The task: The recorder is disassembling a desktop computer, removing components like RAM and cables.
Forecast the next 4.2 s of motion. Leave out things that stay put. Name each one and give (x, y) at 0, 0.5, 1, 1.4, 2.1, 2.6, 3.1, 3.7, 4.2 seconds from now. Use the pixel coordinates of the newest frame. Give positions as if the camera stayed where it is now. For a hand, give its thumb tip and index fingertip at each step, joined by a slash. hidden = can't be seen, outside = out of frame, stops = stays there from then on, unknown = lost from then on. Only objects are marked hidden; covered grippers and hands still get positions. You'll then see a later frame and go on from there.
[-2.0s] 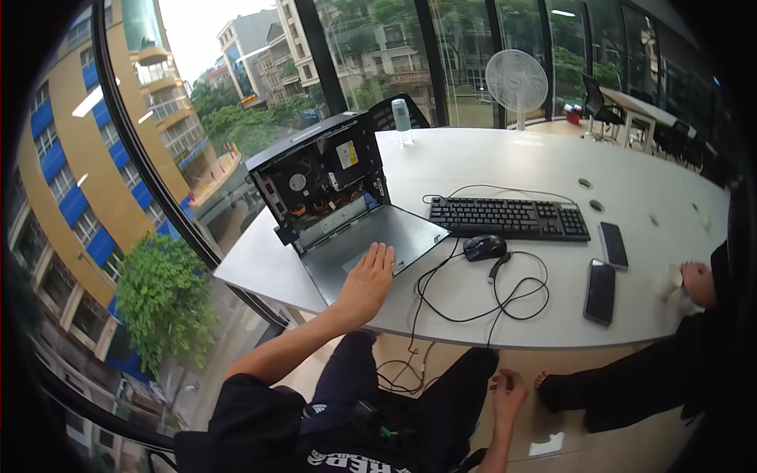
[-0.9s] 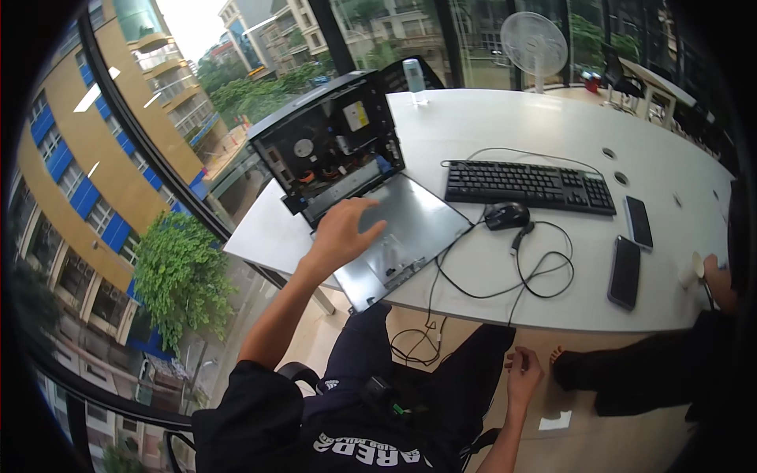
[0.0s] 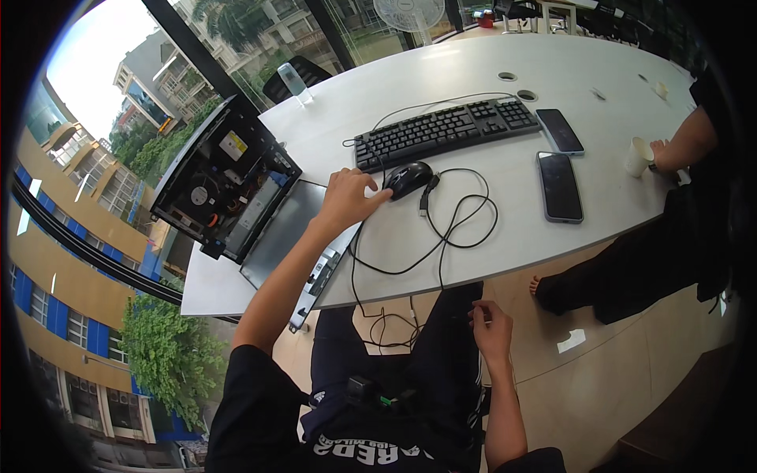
black wired mouse: (409, 179) (409, 179) (425, 163) (441, 156) stops
left hand: (385, 193)/(370, 189) (392, 192)/(385, 194) (399, 179)/(394, 187) (409, 159)/(408, 172) (392, 226)/(389, 219) (378, 234)/(376, 216) (371, 245)/(362, 233) (356, 243)/(345, 244) (354, 242)/(343, 241)
right hand: (478, 309)/(475, 305) (473, 308)/(470, 305) (473, 308)/(470, 304) (472, 308)/(469, 304) (479, 312)/(474, 300) (483, 307)/(478, 300) (492, 304)/(487, 297) stops

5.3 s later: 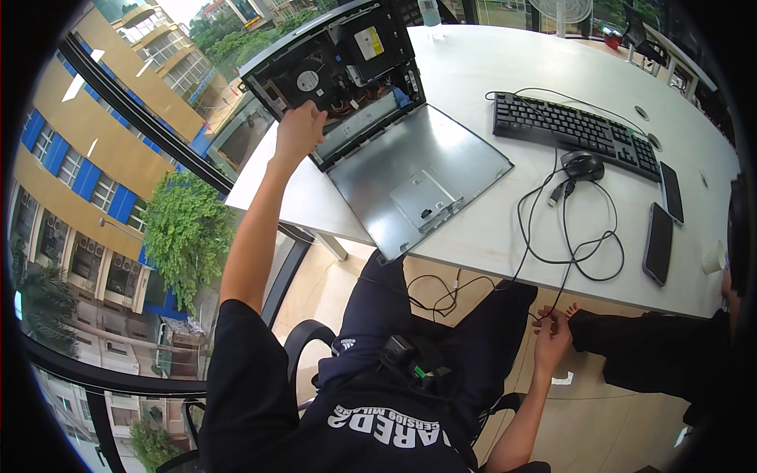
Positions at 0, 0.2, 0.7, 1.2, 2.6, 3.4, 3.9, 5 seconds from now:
orange SATA cable: (323, 115) (325, 115) (416, 153) (468, 344) (457, 330) (465, 327) (472, 331) (472, 331)
left hand: (327, 113)/(316, 124) (324, 116)/(315, 127) (404, 166)/(401, 164) (448, 361)/(454, 349) (423, 335)/(438, 324) (443, 335)/(457, 324) (455, 338)/(467, 327) (444, 335)/(462, 324)
right hand: (548, 315)/(544, 309) (546, 315)/(543, 307) (550, 316)/(548, 308) (489, 338)/(482, 329) (501, 325)/(491, 321) (487, 333)/(479, 328) (488, 333)/(480, 328) (486, 339)/(487, 325)

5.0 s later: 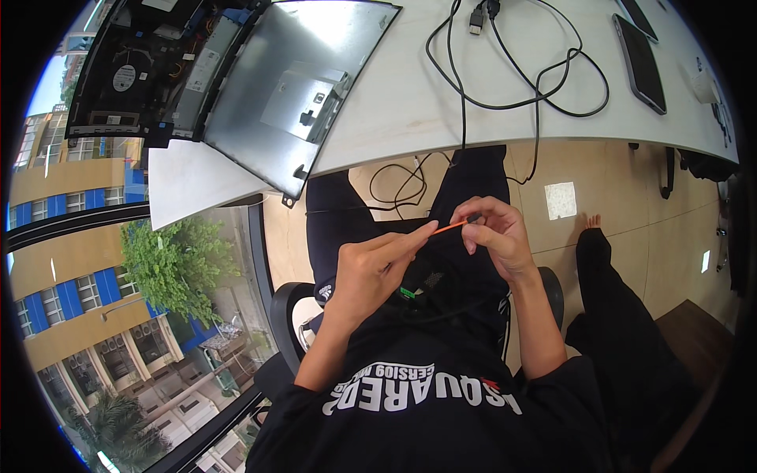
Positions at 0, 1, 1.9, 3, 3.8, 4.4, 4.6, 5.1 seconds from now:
orange SATA cable: (442, 229) (445, 232) (443, 234) (182, 65) (211, 57) (206, 38) (204, 37) (192, 46)
left hand: (412, 246)/(427, 226) (418, 250)/(427, 229) (407, 257)/(410, 243) (208, 99)/(220, 95) (267, 81)/(263, 71) (274, 46)/(264, 52) (273, 47)/(260, 44) (263, 57)/(253, 52)
right hand: (465, 231)/(460, 212) (472, 225)/(468, 217) (493, 211)/(488, 202) (480, 217)/(468, 199) (483, 212)/(469, 196) (489, 205)/(471, 195) (490, 205)/(472, 195) (490, 197)/(467, 197)

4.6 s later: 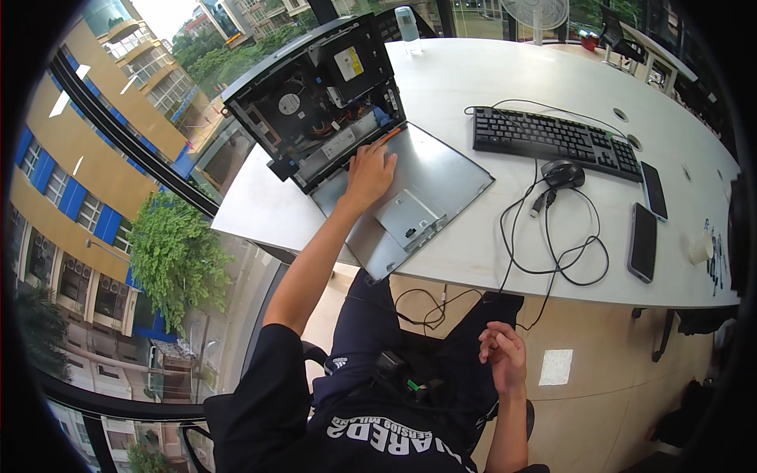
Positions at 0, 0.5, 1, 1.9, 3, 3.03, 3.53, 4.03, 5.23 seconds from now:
orange SATA cable: (383, 140) (376, 141) (369, 149) stops
slim optical drive: (351, 66) (351, 66) (353, 67) (348, 69) (406, 124) (408, 129) (408, 155) (410, 152) (412, 147)
left hand: (393, 158)/(384, 148) (384, 162)/(377, 152) (322, 82)/(307, 78) (319, 76)/(310, 81) (365, 126)/(354, 128) (366, 133)/(355, 135) (374, 180)/(365, 182) (384, 185)/(374, 173) (375, 120)/(363, 104)
right hand: (500, 336)/(489, 326) (501, 331)/(485, 327) (501, 325)/(479, 335) (509, 332)/(486, 350) (501, 334)/(477, 351) stops

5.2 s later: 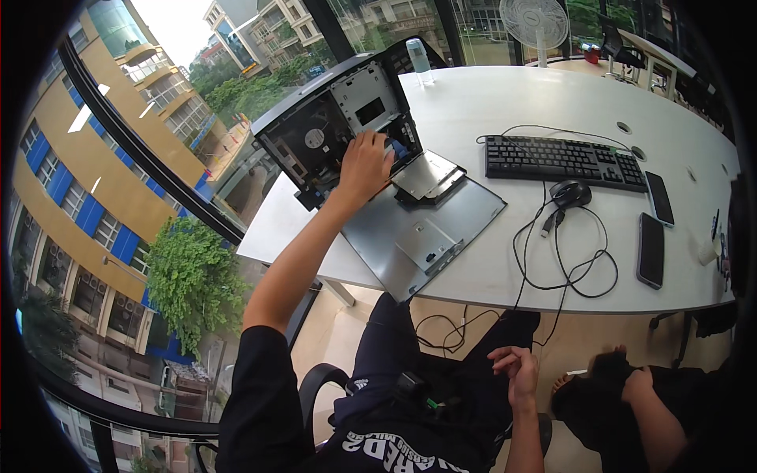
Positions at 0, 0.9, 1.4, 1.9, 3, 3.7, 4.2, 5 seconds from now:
metal drive cage with blue latch: (367, 103) (366, 100) (367, 106) (408, 129) (448, 187) stops
left hand: (394, 154)/(383, 139) (391, 129)/(383, 125) (381, 134)/(380, 124) (429, 166)/(418, 149) (487, 206)/(460, 197) (347, 84)/(338, 69) (332, 74)/(331, 66) (371, 112)/(366, 93)

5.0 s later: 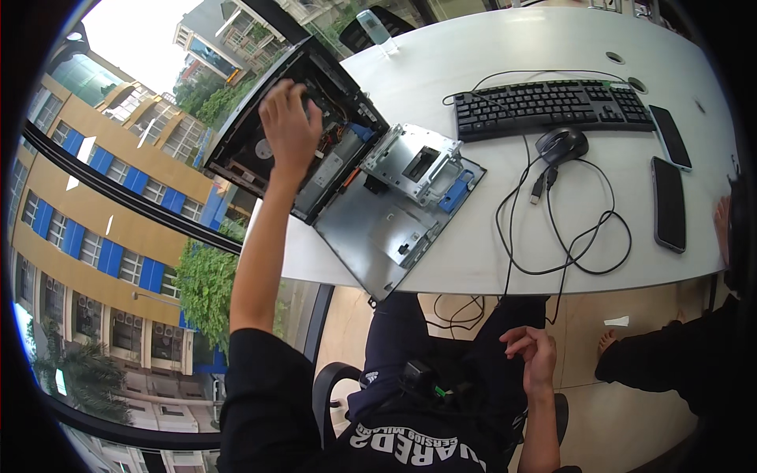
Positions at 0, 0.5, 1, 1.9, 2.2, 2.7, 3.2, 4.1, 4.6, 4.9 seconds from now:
RAM stick: hidden hidden hidden hidden hidden hidden (373, 128) (424, 222) (452, 256) (435, 255)
left hand: (312, 102)/(300, 85) (364, 142)/(346, 117) (336, 139)/(326, 124) (337, 137)/(326, 122) (323, 153)/(313, 137) (343, 136)/(330, 126) (371, 136)/(373, 145) (411, 231)/(421, 238) (444, 268)/(451, 264) (430, 267)/(440, 258)
right hand: (534, 328)/(509, 349) (537, 329)/(513, 349) (522, 326)/(498, 347) (522, 323)/(497, 342) (518, 322)/(494, 341) (532, 324)/(510, 344) (535, 324)/(515, 343) stops

